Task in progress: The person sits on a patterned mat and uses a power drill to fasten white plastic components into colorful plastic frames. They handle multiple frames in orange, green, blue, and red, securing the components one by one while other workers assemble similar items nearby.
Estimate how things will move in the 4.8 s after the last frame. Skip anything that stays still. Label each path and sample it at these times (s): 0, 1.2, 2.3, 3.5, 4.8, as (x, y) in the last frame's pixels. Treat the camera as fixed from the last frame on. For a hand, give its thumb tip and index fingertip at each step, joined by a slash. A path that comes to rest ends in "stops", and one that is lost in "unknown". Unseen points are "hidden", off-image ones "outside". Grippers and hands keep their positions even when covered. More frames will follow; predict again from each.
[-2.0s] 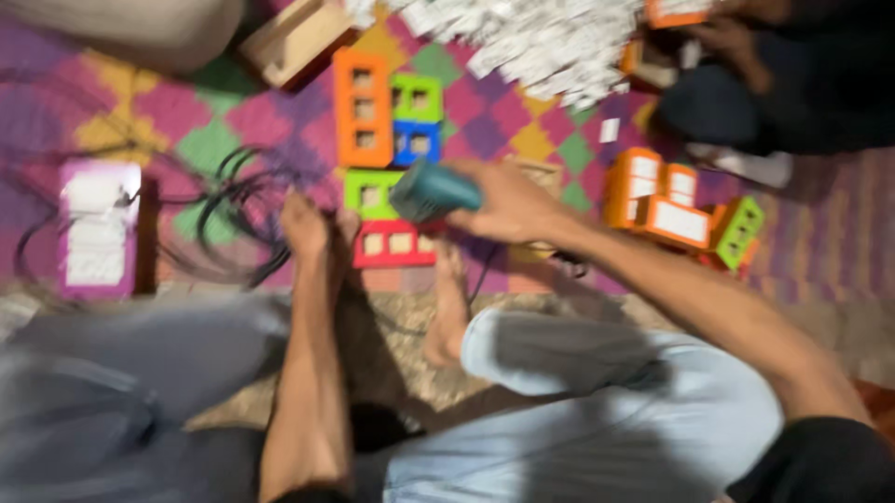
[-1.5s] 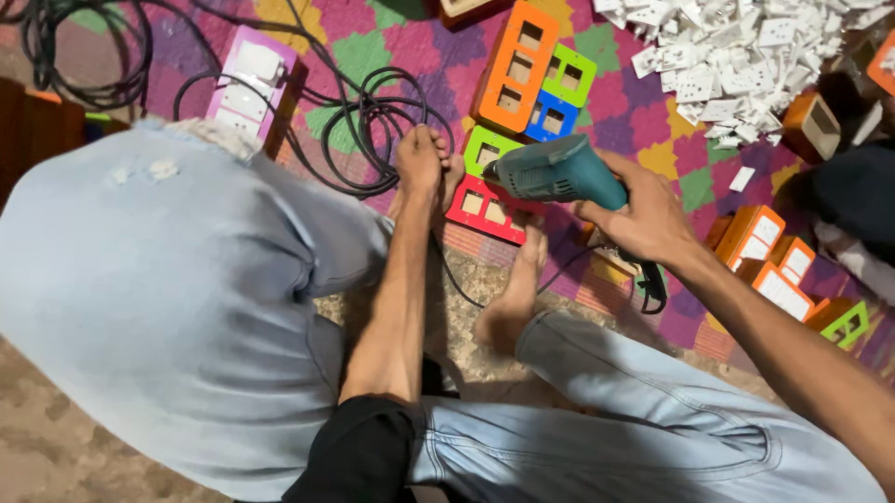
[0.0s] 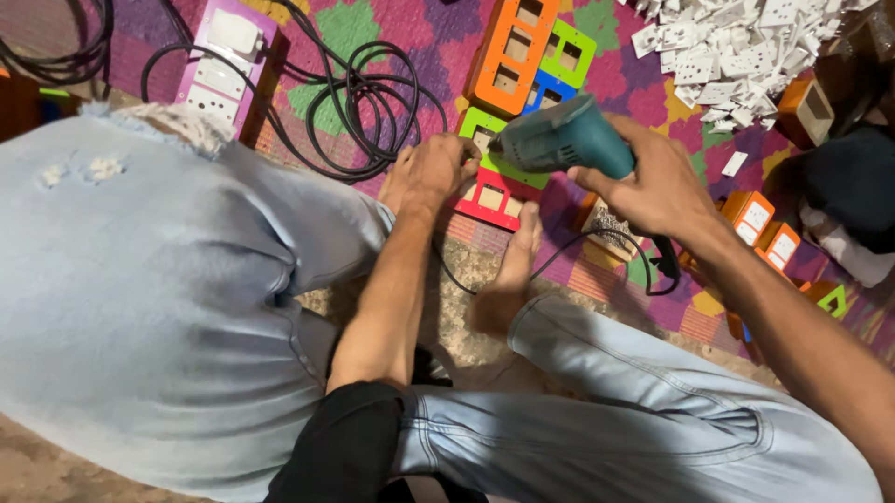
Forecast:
teal power drill: (566, 140) (559, 130) (639, 151) (639, 163) (653, 160)
left hand: (471, 166)/(473, 157) (442, 108)/(449, 115) (472, 133)/(469, 125) (466, 130)/(456, 126) (551, 188)/(554, 202)
right hand: (577, 178)/(590, 121) (565, 165)/(599, 109) (643, 178)/(671, 137) (640, 187)/(661, 155) (647, 182)/(672, 148)

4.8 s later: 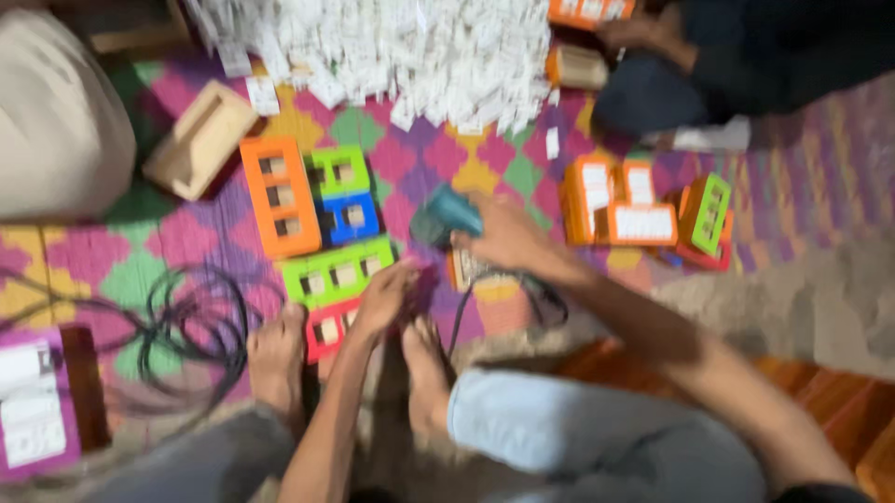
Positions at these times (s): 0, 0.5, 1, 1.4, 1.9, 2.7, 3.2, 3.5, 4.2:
teal power drill: (447, 217) (429, 232) (463, 209) (437, 225) (441, 222) (439, 225) (446, 214) (445, 211) (437, 208)
green three-slot switch box: (340, 272) (340, 272) (340, 272) (328, 286) (330, 291) (345, 293) (356, 257) (323, 192) (312, 157)
left hand: (404, 266)/(417, 274) (476, 256)/(483, 246) (450, 299)/(457, 265) (363, 333)/(376, 288) (365, 345)/(375, 285) (339, 309)/(311, 263) (362, 242)/(328, 230) (336, 195)/(288, 184) (314, 163)/(286, 147)
right hand: (453, 240)/(457, 195) (437, 254)/(439, 219) (466, 233)/(472, 200) (446, 246)/(453, 211) (450, 247)/(455, 205) (451, 243)/(454, 201) (454, 236)/(460, 201) (460, 229)/(471, 215) (453, 224)/(465, 216)

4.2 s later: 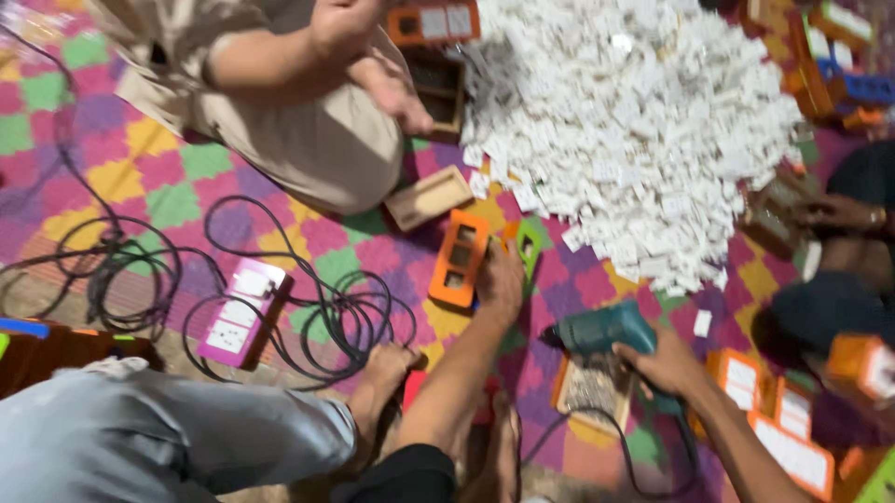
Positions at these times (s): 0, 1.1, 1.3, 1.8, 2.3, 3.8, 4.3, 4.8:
green three-slot switch box: (523, 251) (523, 266) (516, 263) (506, 270) (501, 284) (510, 282) stops
orange three-slot switch box: (460, 258) (460, 258) (460, 258) (460, 258) (460, 258) (460, 258) (468, 268) (484, 263)
left hand: (518, 257)/(505, 239) (536, 298)/(518, 253) (534, 291)/(510, 251) (522, 274)/(510, 244) (524, 260)/(526, 246) (537, 269)/(540, 240) (476, 301)/(459, 263) (483, 315)/(477, 256)
right hand: (615, 348)/(627, 348) (613, 353)/(624, 327) (607, 350)/(621, 322) (606, 348)/(621, 321) (603, 356)/(616, 331) (609, 355)/(624, 317) (604, 354)/(616, 317) (607, 362)/(618, 324)

